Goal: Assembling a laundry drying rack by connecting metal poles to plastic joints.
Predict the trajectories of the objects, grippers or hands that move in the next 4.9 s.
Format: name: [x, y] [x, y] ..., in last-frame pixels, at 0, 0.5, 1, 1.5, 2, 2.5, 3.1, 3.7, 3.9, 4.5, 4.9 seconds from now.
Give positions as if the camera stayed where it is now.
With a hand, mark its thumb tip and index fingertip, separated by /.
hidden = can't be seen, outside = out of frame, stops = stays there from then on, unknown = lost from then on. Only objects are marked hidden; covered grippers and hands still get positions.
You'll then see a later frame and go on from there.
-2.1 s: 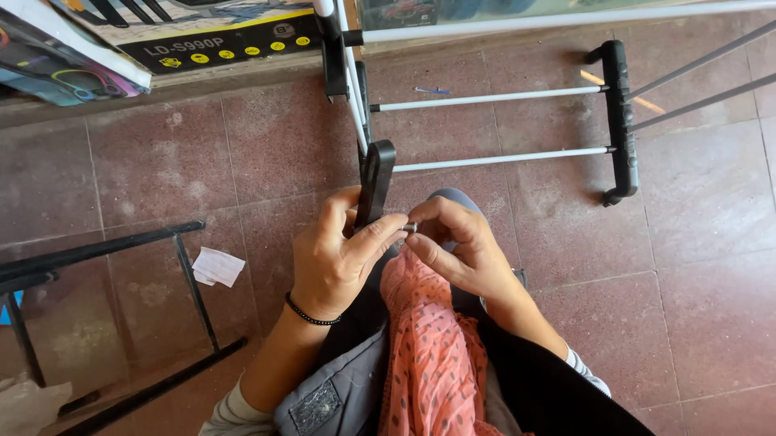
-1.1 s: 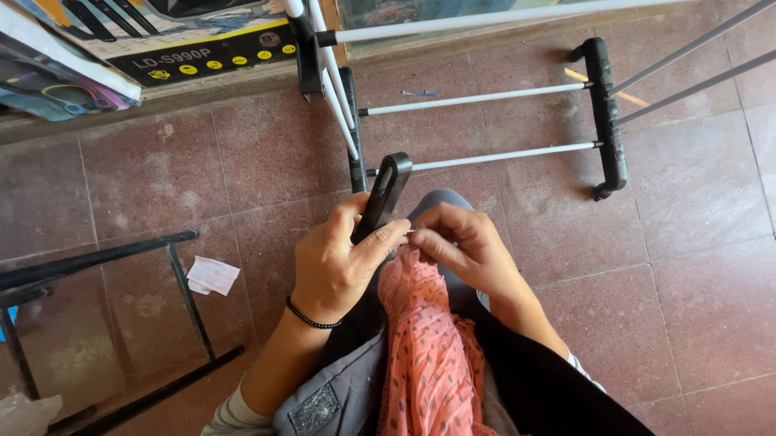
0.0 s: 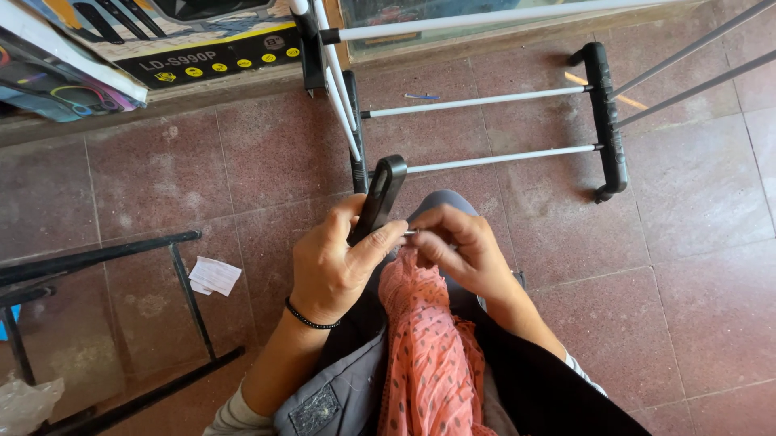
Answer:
black plastic hanger arm: [370, 223] [371, 224] [374, 225] [375, 224] [375, 223] [368, 223] [355, 227] [330, 196] [319, 175] [303, 154] [305, 156]
small silver bolt: [409, 233] [412, 235] [413, 234] [416, 236] [415, 234] [413, 235] [402, 236] [377, 200] [371, 178] [352, 157] [356, 161]
left hand: [398, 233]/[404, 221] [400, 234]/[405, 223] [399, 233]/[404, 222] [402, 235]/[407, 223] [403, 234]/[407, 224] [397, 235]/[402, 223] [386, 237]/[390, 224] [362, 200]/[366, 186] [352, 183]/[356, 169] [337, 161]/[342, 146] [336, 161]/[340, 146]
right hand: [416, 237]/[411, 241] [420, 252]/[420, 216] [415, 242]/[411, 239] [420, 254]/[420, 225] [424, 236]/[418, 239] [415, 248]/[411, 225] [403, 246]/[403, 219] [390, 198]/[383, 208] [386, 177]/[373, 173] [369, 168]/[361, 147] [375, 156]/[359, 153]

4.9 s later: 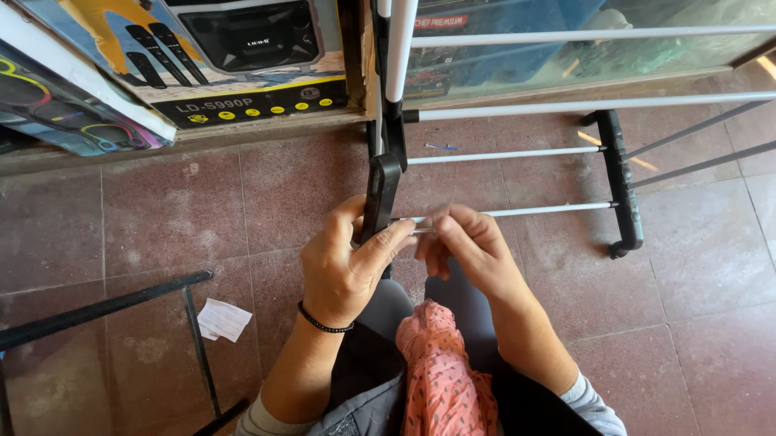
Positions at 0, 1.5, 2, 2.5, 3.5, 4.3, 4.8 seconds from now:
black plastic hanger arm: [375, 226] [379, 227] [381, 231] [379, 248] [380, 253] [380, 238] [382, 238]
small silver bolt: [422, 231] [424, 243] [424, 247] [418, 245] [419, 248] [425, 250] [429, 253]
left hand: [406, 233]/[411, 219] [411, 244]/[410, 232] [410, 248]/[413, 236] [412, 247]/[411, 234] [411, 249]/[412, 237] [411, 251]/[412, 239] [414, 255]/[414, 243]
right hand: [441, 227]/[419, 220] [427, 251]/[428, 236] [448, 238]/[422, 254] [431, 252]/[428, 243] [434, 253]/[426, 244] [426, 256]/[422, 245] [457, 248]/[422, 250]

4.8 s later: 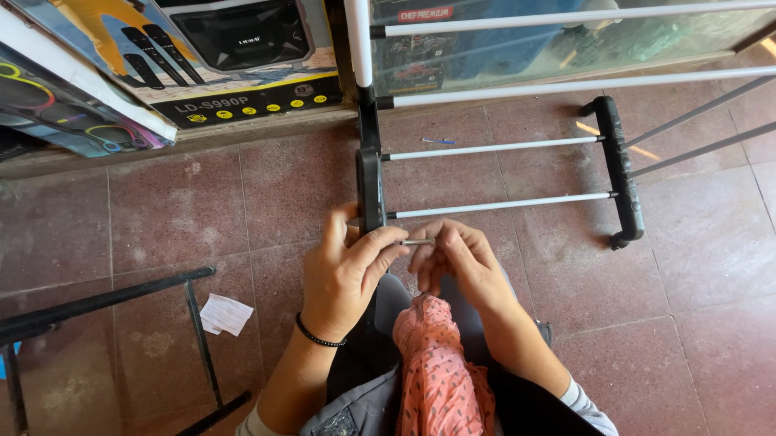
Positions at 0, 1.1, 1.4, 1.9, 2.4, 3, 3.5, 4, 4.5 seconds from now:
black plastic hanger arm: [370, 228] [375, 258] [382, 260] [378, 254] [376, 257] [371, 261] stops
small silver bolt: [417, 242] [456, 224] [428, 214] [410, 183] [405, 173] [378, 155] [377, 153] [379, 154] [384, 154]
left hand: [401, 244]/[402, 233] [404, 247]/[399, 235] [412, 253]/[405, 243] [411, 244]/[403, 237] [404, 233]/[401, 228] [398, 227]/[395, 220] stops
right hand: [445, 237]/[413, 240] [465, 219]/[450, 242] [409, 226]/[419, 230] [375, 201]/[407, 201] [413, 173]/[398, 191] [388, 161]/[385, 151] [391, 158]/[381, 144] [389, 145]/[390, 163] [400, 165]/[402, 143]

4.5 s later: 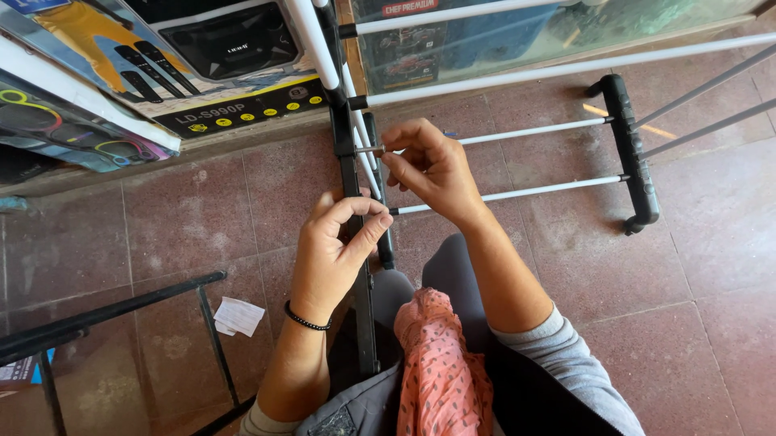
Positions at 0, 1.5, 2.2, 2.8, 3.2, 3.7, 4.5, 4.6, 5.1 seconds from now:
black plastic hanger arm: [360, 262] [360, 264] [359, 264] [360, 263] [365, 259] [367, 256] [367, 254] [369, 255] [375, 252]
small silver bolt: [369, 149] [363, 152] [363, 150] [408, 183] [398, 196] [400, 211] [398, 203] stops
left hand: [385, 217]/[381, 212] [386, 216]/[381, 210] [387, 216]/[381, 209] [382, 212]/[378, 207] [385, 207]/[382, 203] [365, 212]/[358, 207] [380, 228]/[369, 207] [394, 230]/[377, 211] [387, 226]/[390, 224]
right hand: [386, 159]/[386, 137] [377, 151]/[372, 155] [376, 147]/[372, 165] [414, 190]/[397, 196] [406, 204]/[393, 214] [402, 221]/[389, 229] [401, 211]/[382, 210] [402, 209]/[383, 208] [409, 212]/[389, 204]

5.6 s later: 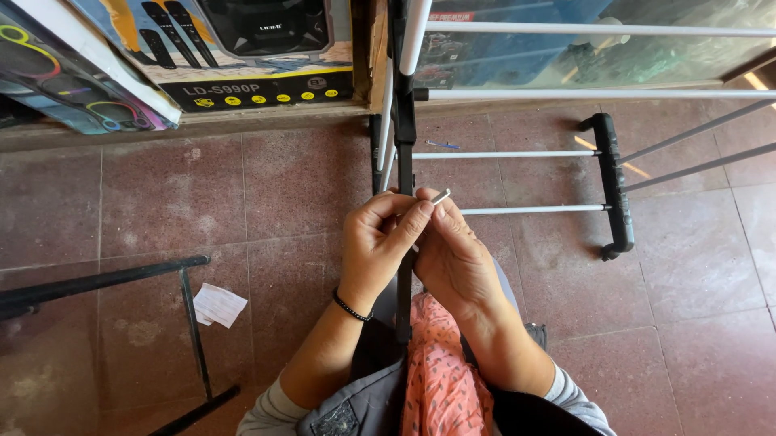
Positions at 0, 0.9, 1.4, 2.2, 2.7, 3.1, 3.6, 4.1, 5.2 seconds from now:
black plastic hanger arm: [405, 246] [425, 236] [423, 236] [415, 231] [409, 233] [412, 233] [421, 234] [413, 236] [408, 234]
small silver bolt: [440, 196] [373, 136] [383, 132] [388, 132] [382, 131] stops
left hand: [429, 207]/[428, 214] [370, 142]/[353, 132] [380, 137]/[365, 125] [384, 136]/[374, 124] [378, 133]/[371, 127] [378, 136]/[376, 130] [376, 130]/[372, 137] [377, 124]/[375, 121] [378, 115]/[375, 129]
right hand: [438, 209]/[420, 191] [425, 187]/[436, 140] [426, 189]/[436, 141] [418, 190]/[429, 139] [407, 186]/[429, 134] [411, 201]/[419, 152] [415, 202]/[422, 147] [420, 195]/[413, 145] [421, 187]/[411, 142]

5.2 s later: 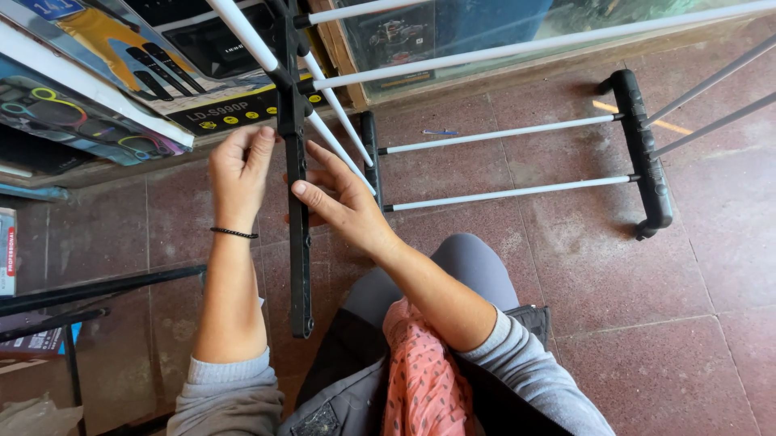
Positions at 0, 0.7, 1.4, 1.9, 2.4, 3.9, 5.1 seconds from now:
left hand: [264, 125]/[276, 137] [261, 127]/[277, 160] [261, 159]/[272, 147] [270, 141]/[277, 138] [253, 133]/[263, 132] [279, 146]/[275, 136] [281, 139]/[279, 134]
right hand: [294, 188]/[303, 146] [295, 180]/[297, 143] [301, 180]/[300, 148] [315, 171]/[307, 134] [318, 171]/[309, 129] [321, 174]/[312, 133] [299, 198]/[296, 172]

